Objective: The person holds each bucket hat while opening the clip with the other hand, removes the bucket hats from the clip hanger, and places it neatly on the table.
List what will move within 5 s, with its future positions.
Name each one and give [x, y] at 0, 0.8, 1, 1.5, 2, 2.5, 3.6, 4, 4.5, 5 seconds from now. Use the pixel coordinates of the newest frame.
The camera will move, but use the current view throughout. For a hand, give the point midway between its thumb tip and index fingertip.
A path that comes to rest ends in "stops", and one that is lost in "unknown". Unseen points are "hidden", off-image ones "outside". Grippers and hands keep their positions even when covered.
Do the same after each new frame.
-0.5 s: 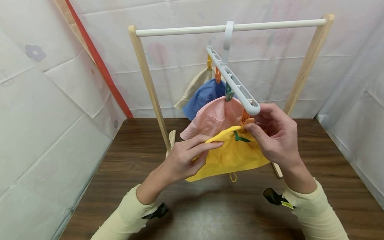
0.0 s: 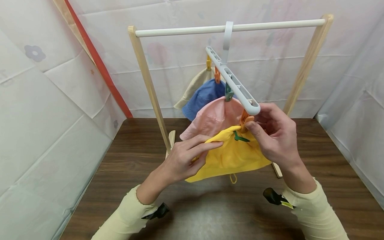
right hand: [243, 115] [243, 113] [244, 114] [244, 113] [243, 114] [246, 112] [249, 114] [250, 115] [253, 114] [255, 114]

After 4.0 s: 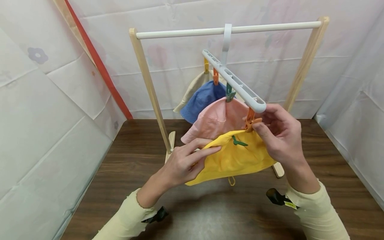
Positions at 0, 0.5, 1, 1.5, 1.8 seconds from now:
right hand: [249, 115] [252, 114] [254, 114] [257, 111] [260, 111]

